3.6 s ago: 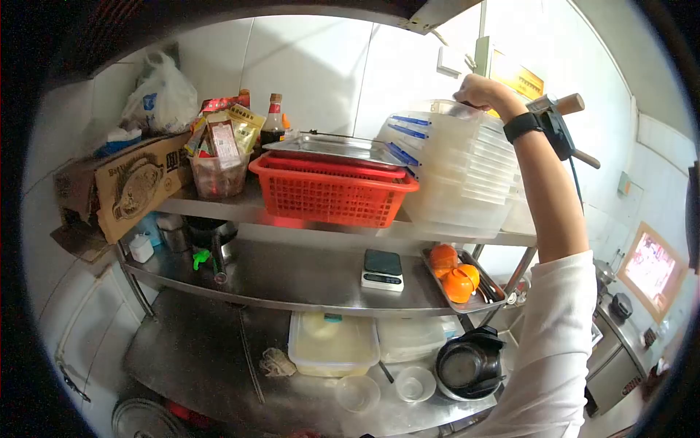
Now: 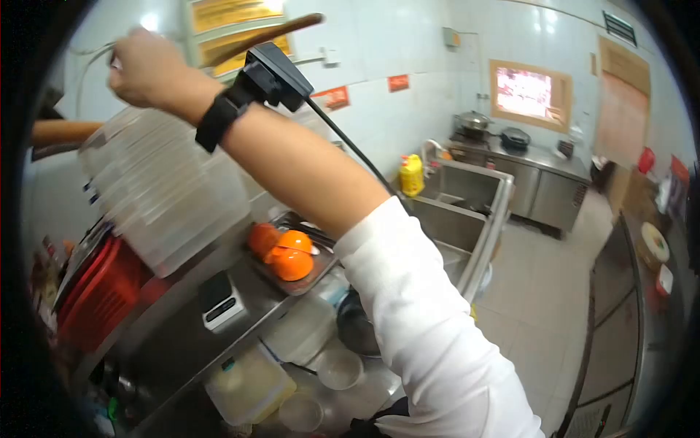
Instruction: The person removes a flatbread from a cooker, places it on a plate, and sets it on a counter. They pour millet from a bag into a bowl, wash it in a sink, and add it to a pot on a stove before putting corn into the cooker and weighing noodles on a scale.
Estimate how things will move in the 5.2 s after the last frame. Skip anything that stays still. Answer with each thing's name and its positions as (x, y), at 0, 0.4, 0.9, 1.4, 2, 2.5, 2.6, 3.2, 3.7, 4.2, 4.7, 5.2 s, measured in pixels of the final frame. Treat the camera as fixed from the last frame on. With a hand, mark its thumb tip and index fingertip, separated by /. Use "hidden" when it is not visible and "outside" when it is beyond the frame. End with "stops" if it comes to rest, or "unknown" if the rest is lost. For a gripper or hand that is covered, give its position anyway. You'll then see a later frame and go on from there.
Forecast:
steel ladle with black handle: hidden hidden (215, 68) (232, 27) (452, 114) (396, 326) (366, 355) (325, 427) outside hidden hidden hidden
utensil with dark wooden handle: (268, 35) (230, 38) (160, 54) (160, 54) hidden hidden hidden hidden hidden hidden hidden hidden
beige rag: (234, 430) (234, 430) (234, 430) (234, 430) (234, 430) (237, 426) (247, 432) outside outside outside outside hidden
right hand: (145, 80)/(150, 69) outside unknown

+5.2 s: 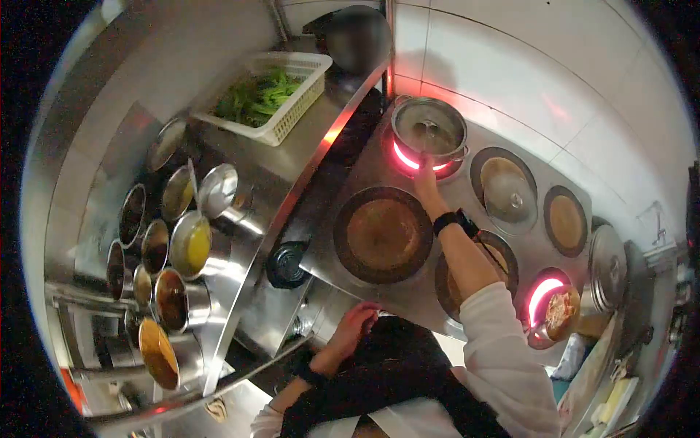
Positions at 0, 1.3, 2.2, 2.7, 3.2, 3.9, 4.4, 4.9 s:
steel ladle with black handle: (427, 142) (419, 158) hidden hidden hidden hidden hidden hidden
glass pot lid: (509, 194) (429, 120) (422, 120) stops
left hand: (370, 310)/(377, 306) (405, 183)/(406, 183) (343, 313)/(342, 304) (366, 289)/(352, 274) stops
right hand: (415, 164)/(420, 152) (429, 98)/(432, 99) (338, 368)/(332, 366) (393, 400)/(392, 399) (389, 402)/(385, 400) (386, 398)/(382, 397) (382, 395)/(375, 394) (389, 395)/(384, 393)

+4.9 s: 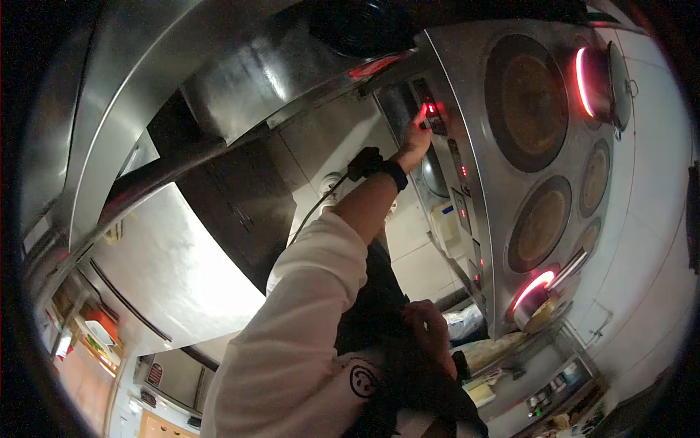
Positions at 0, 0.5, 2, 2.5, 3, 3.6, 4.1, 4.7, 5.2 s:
clear plastic bowl: hidden hidden (464, 386) (467, 391) outside outside (166, 423) (124, 365) hidden
left hand: (429, 132)/(423, 105) (435, 183)/(441, 180) (438, 397)/(438, 395) (463, 401)/(464, 398) outside outside (175, 431)/(170, 421) (131, 366)/(130, 363) (165, 412)/(164, 410)
right hand: (414, 314)/(409, 308) (439, 332)/(442, 324) (427, 415)/(429, 414) (423, 421)/(424, 420) (337, 424)/(338, 423) (235, 425)/(235, 426) (176, 396)/(174, 396) (147, 388)/(145, 387) (165, 428)/(165, 429)

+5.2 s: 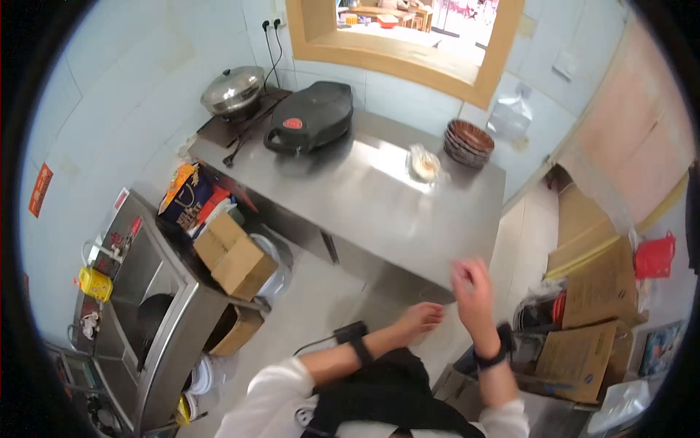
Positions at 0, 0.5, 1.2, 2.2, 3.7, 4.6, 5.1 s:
black electric griddle cooker: (312, 117) (312, 117) (311, 116) (294, 96) hidden hidden (320, 110)
left hand: (435, 312)/(441, 312) (289, 197)/(292, 196) (294, 146)/(297, 150) (270, 126)/(272, 129) (223, 399)/(219, 395) outside outside
right hand: (455, 277)/(455, 267) (318, 98)/(325, 86) (343, 92)/(345, 105) (305, 89)/(305, 82) (195, 337)/(185, 343) outside outside

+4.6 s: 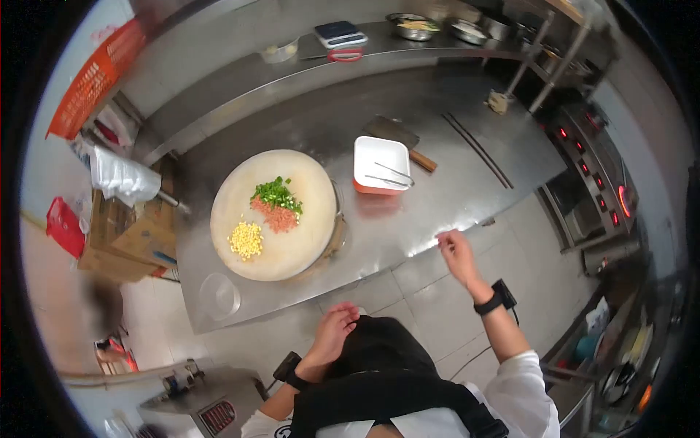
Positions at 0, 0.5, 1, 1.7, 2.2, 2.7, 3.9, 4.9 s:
cleaver with wooden handle: (396, 137) (388, 135) (413, 206) (275, 273) (276, 270) (269, 265) (254, 260) (208, 291)
pile of corn kernels: (246, 240) (246, 240) (246, 240) (246, 240) (246, 240) (246, 240) (248, 243) (199, 280)
left hand: (345, 312)/(350, 306) (300, 267)/(299, 261) (237, 304)/(225, 287) (241, 224)/(241, 220) (243, 223)/(246, 217) (243, 225)/(247, 218) (233, 231)/(239, 226) (174, 277)/(177, 264)
right hand: (444, 242)/(441, 237) (411, 160)/(408, 148) (430, 238)/(430, 249) (285, 323)/(283, 333) (284, 320)/(281, 330) (272, 312)/(271, 323) (250, 304)/(248, 312) (227, 335)/(232, 341)

